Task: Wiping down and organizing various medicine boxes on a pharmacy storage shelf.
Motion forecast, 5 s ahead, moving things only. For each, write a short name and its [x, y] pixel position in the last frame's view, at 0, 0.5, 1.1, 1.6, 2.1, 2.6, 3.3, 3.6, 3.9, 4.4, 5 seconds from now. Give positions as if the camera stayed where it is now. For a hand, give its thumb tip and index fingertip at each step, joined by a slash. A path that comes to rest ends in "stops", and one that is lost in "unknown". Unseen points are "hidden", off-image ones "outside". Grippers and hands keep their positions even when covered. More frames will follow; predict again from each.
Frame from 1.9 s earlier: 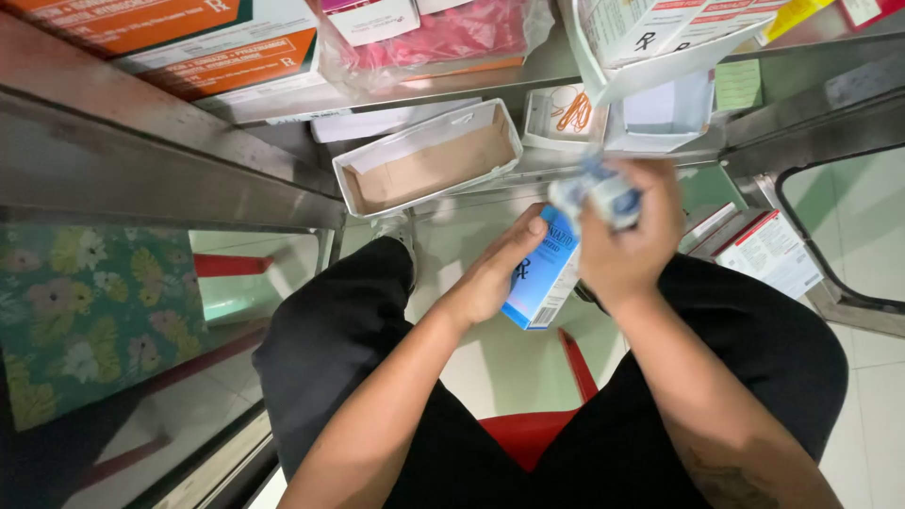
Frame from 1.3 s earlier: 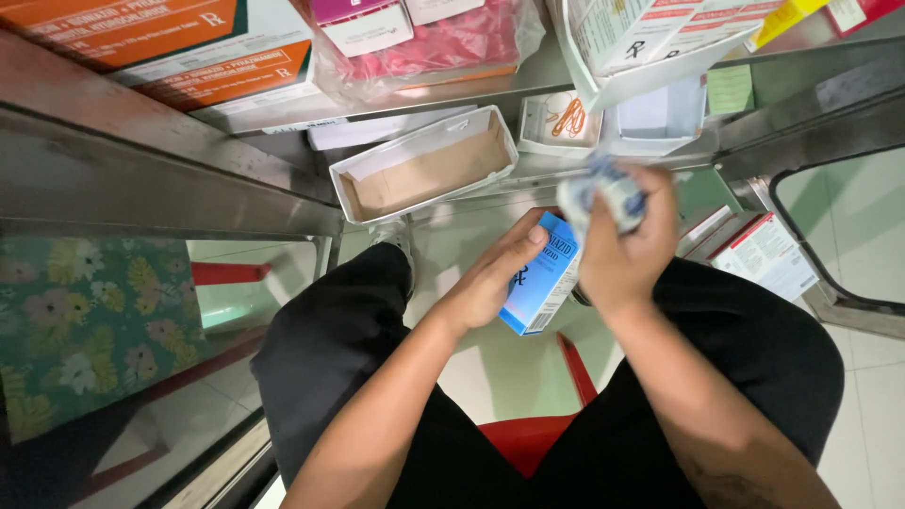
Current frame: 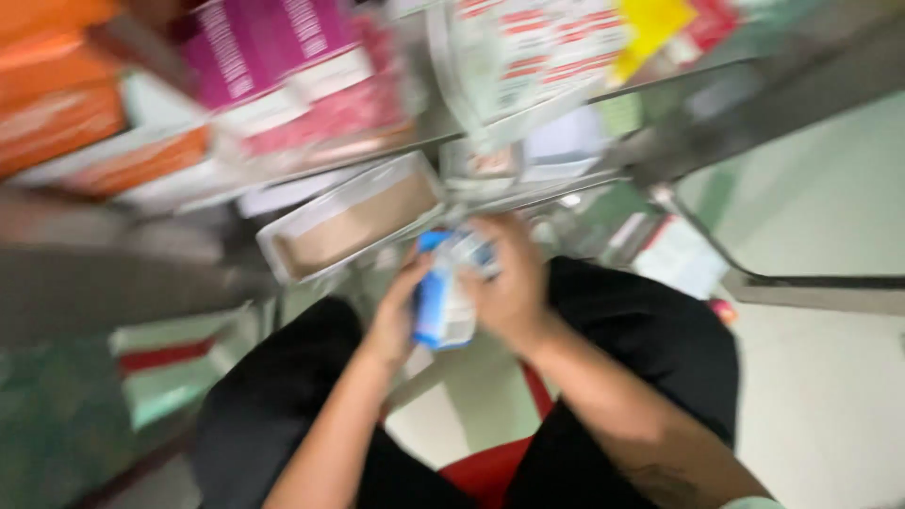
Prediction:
blue medicine box: [444, 290] [437, 290] [470, 256] [456, 245] [459, 253] [477, 263] [451, 262] [457, 271] [456, 269] stops
blue and white patterned cloth: [468, 254] [468, 281] [491, 283] [510, 255] [498, 243] [519, 243] [459, 332] [487, 276] [493, 251] [500, 244] [499, 247]
left hand: [433, 258]/[440, 229] [413, 256]/[443, 235] [440, 230]/[453, 194] [429, 215]/[442, 181] [432, 215]/[453, 186] [471, 228]/[472, 200] [437, 233]/[436, 205] [451, 239]/[449, 207] [460, 235]/[467, 200] [463, 237]/[475, 200] [441, 228]/[463, 216]
right hand: [461, 258]/[471, 226] [454, 285]/[466, 256] [481, 279]/[485, 246] [498, 246]/[501, 224] [487, 239]/[487, 212] [511, 240]/[508, 217] [448, 334]/[443, 308] [470, 280]/[475, 254] [480, 247]/[486, 226] [486, 239]/[492, 220] [491, 243]/[494, 224]

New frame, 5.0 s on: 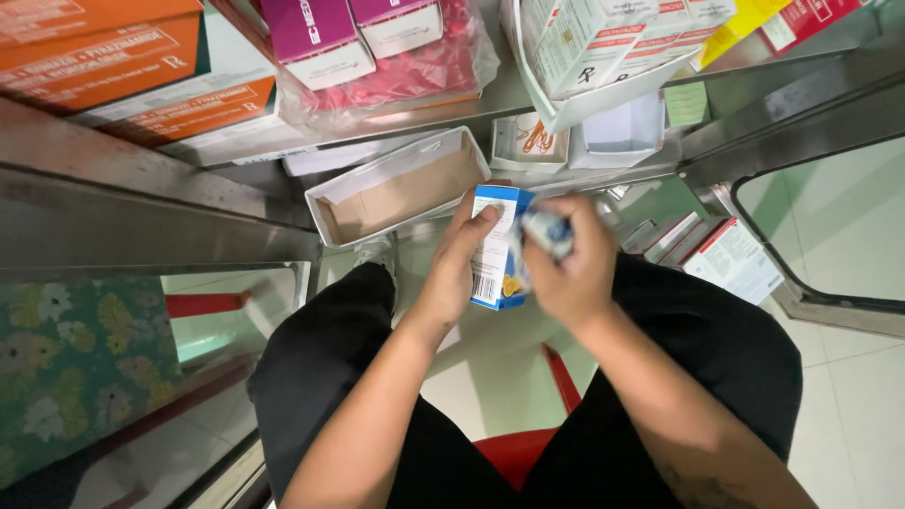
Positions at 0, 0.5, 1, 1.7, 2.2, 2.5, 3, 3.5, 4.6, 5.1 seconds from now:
blue medicine box: [501, 247] [499, 243] [492, 244] stops
blue and white patterned cloth: [543, 236] [536, 240] [517, 259] [514, 273] [518, 262] [487, 310] [497, 288] [520, 251] [523, 234] [516, 246]
left hand: [491, 211]/[512, 201] [498, 212]/[502, 176] [488, 211]/[494, 179] [487, 209]/[497, 174] [487, 205]/[496, 170] [472, 204]/[481, 167] [476, 209]/[493, 176] [476, 206]/[489, 171] [479, 207]/[497, 181] [466, 192]/[497, 176]
right hand: [535, 231]/[541, 213] [527, 235]/[536, 220] [505, 252]/[513, 234] [502, 270]/[507, 251] [508, 254]/[514, 240] [480, 300]/[481, 285] [492, 281]/[496, 262] [506, 244]/[513, 227] [515, 226]/[519, 215] [504, 236]/[510, 222]

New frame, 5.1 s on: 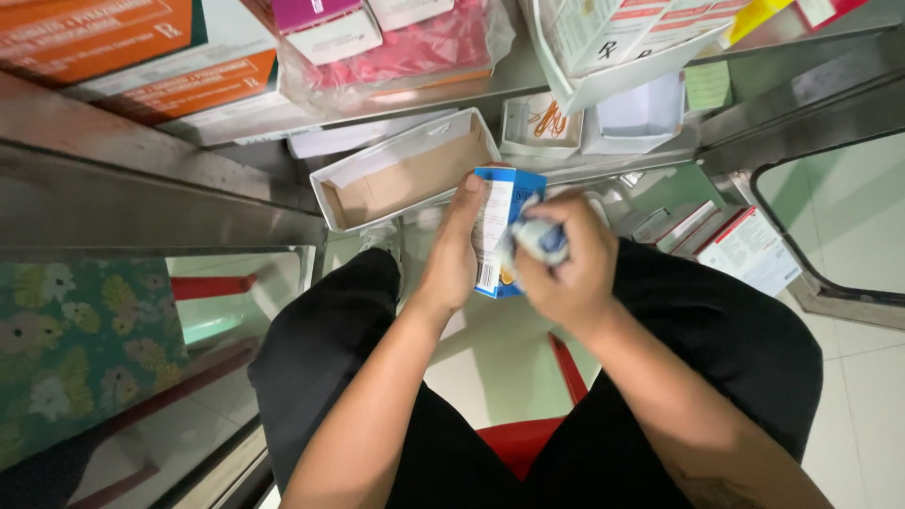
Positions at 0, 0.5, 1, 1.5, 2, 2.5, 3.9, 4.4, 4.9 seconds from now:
blue medicine box: [506, 233] [506, 233] [505, 226] [501, 230] [485, 225] [487, 231] [493, 241] [492, 246] [495, 248]
blue and white patterned cloth: [536, 239] [523, 262] [507, 288] [515, 278] [500, 299] [501, 309] [509, 282] [504, 288] [501, 295]
left hand: [485, 182]/[517, 166] [483, 180]/[509, 163] [484, 186]/[508, 159] [502, 200]/[498, 184] [462, 177]/[495, 156] [466, 176]/[486, 156] [490, 193]/[510, 169] [501, 190]/[511, 174] [495, 191]/[509, 178]
right hand: [524, 229]/[530, 214] [507, 251]/[513, 237] [495, 280]/[502, 261] [514, 262]/[514, 246] [497, 291]/[496, 271] [500, 297]/[496, 281] [505, 265]/[509, 252] [502, 274]/[503, 260] [496, 294]/[501, 265]

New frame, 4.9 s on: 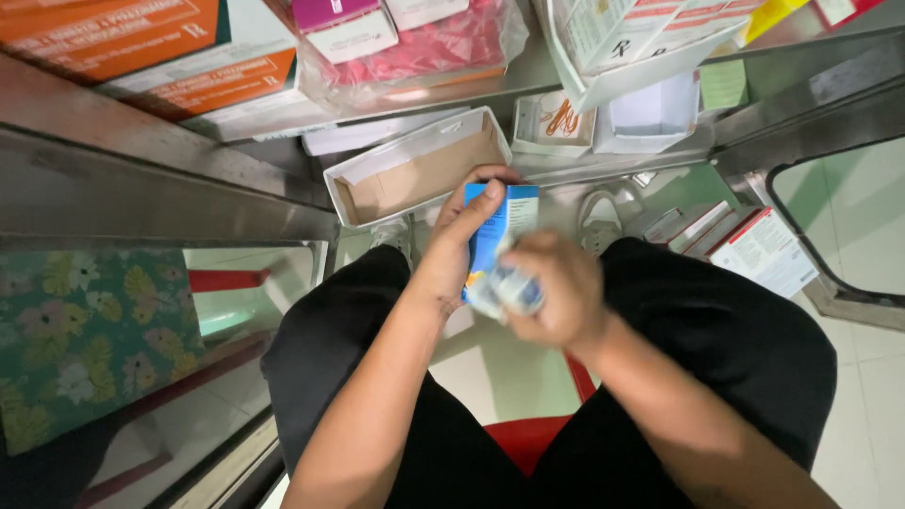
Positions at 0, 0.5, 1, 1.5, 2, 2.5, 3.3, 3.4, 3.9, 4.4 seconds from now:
blue medicine box: [499, 242] [496, 249] [502, 250] [503, 251] [506, 254] [509, 249] [512, 237] [502, 228] [500, 217] [504, 214]
blue and white patterned cloth: [505, 288] [517, 256] [551, 226] [548, 229] [538, 247] [532, 265] [553, 225] [537, 248] [531, 246] [515, 262]
left hand: [499, 185]/[514, 173] [496, 183]/[514, 174] [506, 188]/[529, 178] [502, 190]/[527, 180] [506, 198]/[533, 186] [498, 210]/[510, 169] [496, 184]/[517, 156] [490, 191]/[503, 160] [484, 164]/[510, 153] [495, 165]/[508, 139]
right hand: [500, 287]/[505, 259] [513, 246]/[514, 224] [549, 211]/[550, 200] [548, 217]/[548, 203] [531, 237]/[538, 220] [524, 250]/[530, 231] [555, 208]/[558, 191] [530, 238]/[534, 220] [524, 232]/[529, 212] [512, 248]/[518, 231]

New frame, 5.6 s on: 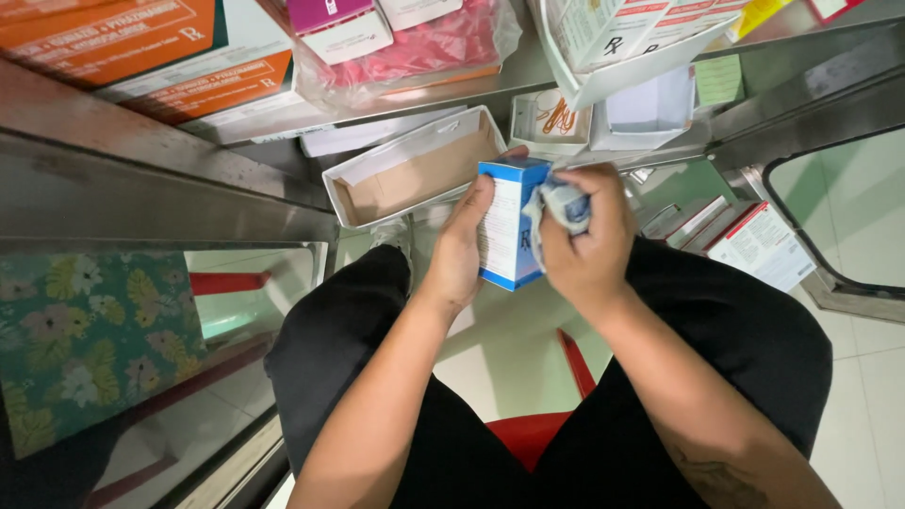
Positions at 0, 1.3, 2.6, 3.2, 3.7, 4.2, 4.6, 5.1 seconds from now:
blue medicine box: [512, 223] [501, 226] [471, 186] [470, 193] [468, 190] [460, 188] stops
blue and white patterned cloth: [559, 208] [547, 218] [580, 206] [495, 248] [491, 264] [494, 258] [488, 264] [504, 246]
left hand: [498, 177]/[528, 149] [498, 197]/[493, 162] [455, 157]/[443, 155] [462, 169]/[453, 175] [459, 167]/[446, 172] [451, 168]/[437, 169] stops
right hand: [556, 194]/[560, 179] [552, 201]/[550, 187] [583, 188]/[594, 169] [502, 234]/[488, 219] [488, 247]/[479, 238] [499, 243]/[485, 230] [491, 246]/[476, 237] [507, 235]/[496, 222]

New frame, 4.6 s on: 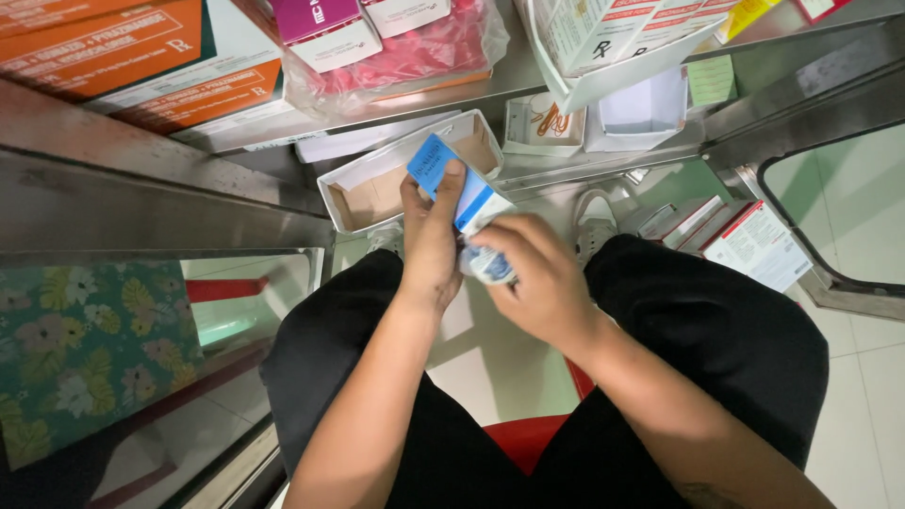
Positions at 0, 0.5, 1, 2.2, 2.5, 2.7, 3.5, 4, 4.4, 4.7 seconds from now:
blue medicine box: [458, 188] [461, 194] [470, 192] [523, 210] [522, 213] [522, 201] [506, 213] [415, 206] [282, 126] outside
blue and white patterned cloth: [486, 263] [503, 245] [513, 237] [565, 201] [554, 204] [532, 224] [523, 227] [548, 226] stops
left hand: [451, 169]/[432, 170] [456, 168]/[435, 167] [471, 171]/[449, 161] [535, 245]/[528, 175] [530, 248]/[525, 183] [523, 246]/[521, 180] [517, 253]/[514, 187] [439, 224]/[394, 185] [327, 164]/[240, 85] outside
right hand: [489, 245]/[474, 236] [505, 234]/[494, 221] [520, 225]/[510, 212] [562, 205]/[551, 177] [552, 201]/[538, 176] [534, 221]/[521, 198] [526, 235]/[511, 210] [552, 217]/[543, 187] [552, 223]/[543, 201] [549, 224]/[538, 201]

